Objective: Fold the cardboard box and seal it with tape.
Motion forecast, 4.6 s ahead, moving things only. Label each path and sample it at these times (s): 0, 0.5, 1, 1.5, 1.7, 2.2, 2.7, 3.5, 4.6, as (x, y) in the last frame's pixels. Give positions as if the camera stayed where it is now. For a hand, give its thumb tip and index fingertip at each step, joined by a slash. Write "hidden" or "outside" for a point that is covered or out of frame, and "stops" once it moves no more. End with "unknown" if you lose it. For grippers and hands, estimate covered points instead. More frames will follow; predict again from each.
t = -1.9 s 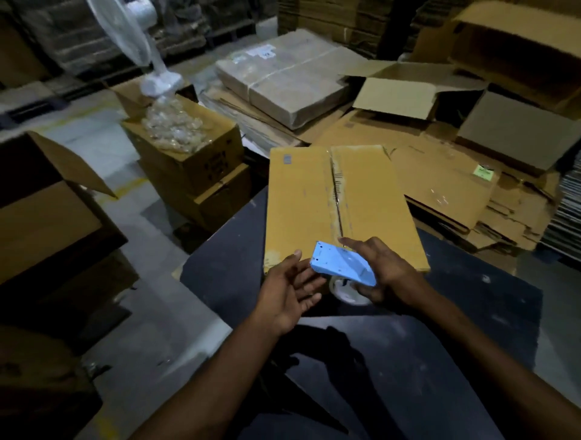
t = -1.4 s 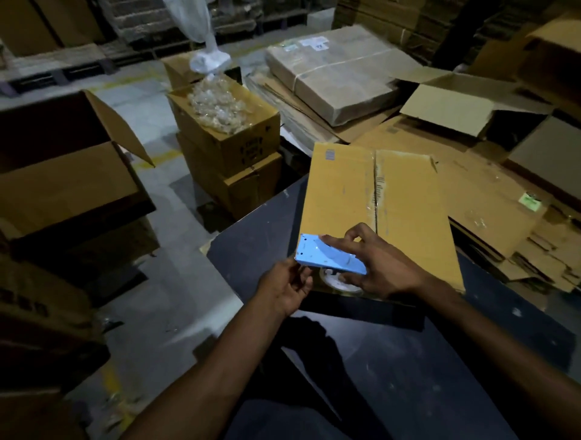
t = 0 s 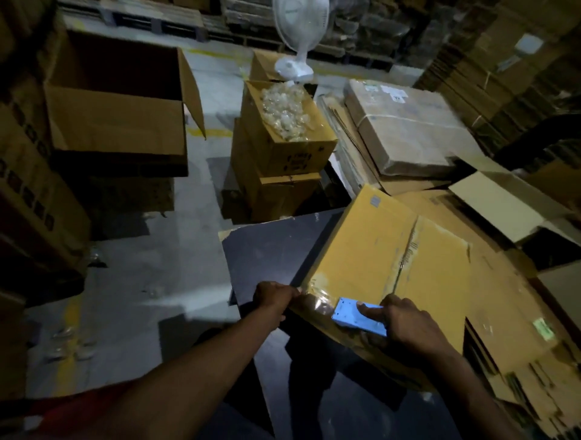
yellow-brown cardboard box: (399, 272) (399, 272) (399, 272) (393, 278) (375, 266) (377, 266) (377, 266) (376, 264) (383, 277)
blue tape dispenser: (361, 319) (359, 317) (362, 321) (398, 349) (360, 325) (367, 329) (403, 349) (427, 381) (432, 425)
left hand: (302, 290)/(288, 296) (315, 318)/(306, 274) (312, 300)/(331, 290) (310, 298)/(328, 286) (290, 272)/(311, 259) (335, 300)/(345, 294) (335, 302)/(347, 293) (373, 357)/(388, 336) (387, 375)/(399, 355)
right hand: (361, 329)/(356, 295) (367, 331)/(356, 304) (392, 334)/(358, 299) (417, 366)/(391, 324) (377, 342)/(367, 312) (396, 352)/(378, 314) (441, 379)/(405, 328) (452, 403)/(439, 367) outside/(442, 407)

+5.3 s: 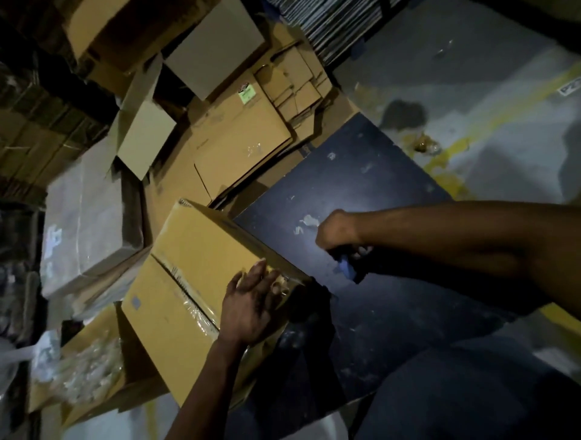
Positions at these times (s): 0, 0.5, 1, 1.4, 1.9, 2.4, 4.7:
yellow-brown cardboard box: (209, 299) (210, 308) (202, 297) (208, 282) (206, 270) (207, 267) (217, 254)
blue tape dispenser: (350, 261) (351, 243) (353, 224) stops
left hand: (275, 288)/(276, 269) (288, 283)/(289, 270) (255, 229)/(259, 248) (225, 183)/(233, 209) (235, 228)/(234, 207) (236, 226)/(234, 206) (228, 205)/(225, 187)
right hand: (347, 255)/(353, 249) (337, 241)/(335, 233) (316, 247)/(291, 232) (282, 208)/(269, 185) (265, 216)/(254, 191) (265, 234)/(254, 208) (255, 222)/(258, 203)

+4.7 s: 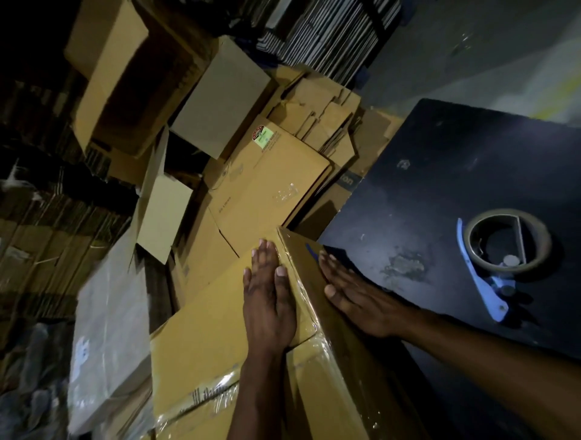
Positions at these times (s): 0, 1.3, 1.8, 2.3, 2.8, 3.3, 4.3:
yellow-brown cardboard box: (277, 358) (265, 414) outside outside outside outside (244, 436)
left hand: (277, 270)/(265, 243) (302, 360)/(284, 325) outside outside outside/(333, 395) (376, 396)/(328, 350) (311, 369)/(309, 349)
right hand: (324, 287)/(319, 255) (366, 388)/(358, 320) outside/(365, 357) outside/(423, 387) outside/(398, 395) (387, 385)/(375, 350) (377, 370)/(372, 351)

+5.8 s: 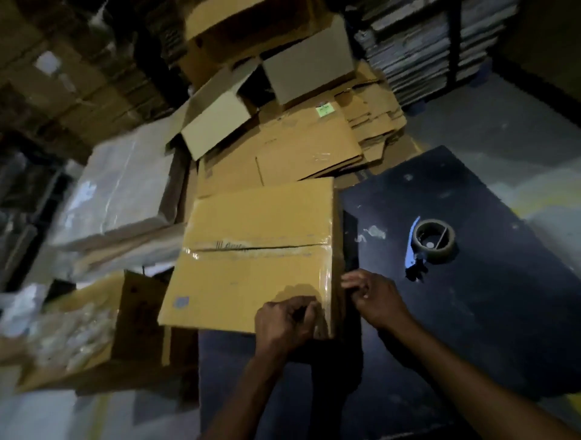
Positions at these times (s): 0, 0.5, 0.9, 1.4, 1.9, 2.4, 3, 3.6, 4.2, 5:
yellow-brown cardboard box: (259, 256) (262, 273) (250, 295) (234, 333) (230, 311) (219, 323) (245, 273) (263, 259) stops
blue tape dispenser: (428, 244) (428, 244) (428, 244) (428, 244) (428, 244) (428, 244) (428, 244) (411, 251) (423, 279) (350, 331)
left hand: (309, 302)/(310, 296) (255, 305)/(220, 313) (210, 311)/(191, 309) (258, 301)/(221, 302) (241, 324)/(221, 300) (268, 317)/(249, 307) (267, 351)/(262, 317) (308, 327)/(288, 298) (364, 344)/(351, 342) (307, 357)/(327, 356)
right hand: (356, 292)/(341, 276) (288, 238)/(289, 199) (293, 302)/(310, 282) (248, 225)/(258, 212) (301, 263)/(326, 265) (298, 336)/(308, 339) (315, 278)/(320, 263) (413, 250)/(389, 235) (421, 282)/(422, 268) (365, 351)/(335, 317)

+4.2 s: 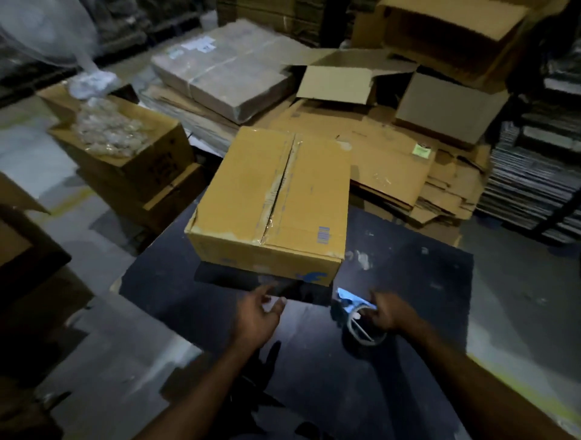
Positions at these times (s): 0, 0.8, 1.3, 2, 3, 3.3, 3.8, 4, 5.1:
blue tape dispenser: (361, 316) (233, 305) (72, 221) (115, 213) (70, 211) (85, 210) (124, 205) (154, 208) (258, 225)
left hand: (285, 304)/(278, 297) (247, 271)/(258, 283) (181, 223)/(178, 235) (172, 222)/(166, 232) (192, 234)/(193, 249) (179, 236)/(177, 239) (202, 241)/(207, 224) (199, 242)/(206, 223) (265, 252)/(275, 237)
right hand: (358, 312)/(369, 306) (284, 299)/(286, 268) (203, 246)/(193, 220) (223, 241)/(212, 223) (204, 232)/(202, 227) (201, 225)/(214, 219) (223, 226)/(241, 221) (241, 230)/(262, 226) (311, 253)/(313, 249)

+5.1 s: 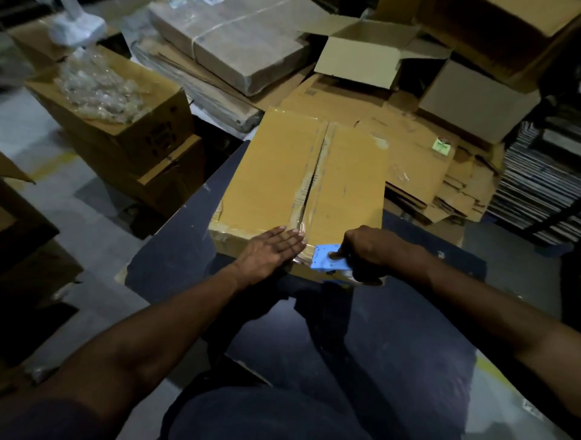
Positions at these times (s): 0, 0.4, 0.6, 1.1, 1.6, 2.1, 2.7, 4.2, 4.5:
yellow-brown cardboard box: (307, 195) (303, 194) (300, 193) (296, 194) (298, 197) (309, 200) (320, 205) (364, 198) (364, 198)
blue tape dispenser: (333, 260) (369, 273) (352, 277) (368, 283) (425, 308) (371, 299) (408, 331) (416, 316) (416, 316)
left hand: (290, 254)/(302, 239) (291, 257)/(302, 237) (279, 255)/(291, 233) (322, 273)/(335, 256) (324, 276)/(335, 256) (327, 292)/(338, 259) (342, 268)/(358, 262) (444, 225)/(450, 216) (445, 225)/(451, 216)
right hand: (347, 264)/(348, 260) (372, 272)/(383, 271) (372, 289)/(353, 268) (388, 296)/(369, 270) (445, 322)/(425, 295) (391, 307)/(372, 290) (417, 327)/(399, 321) (448, 242)/(474, 221) (427, 246)/(459, 228)

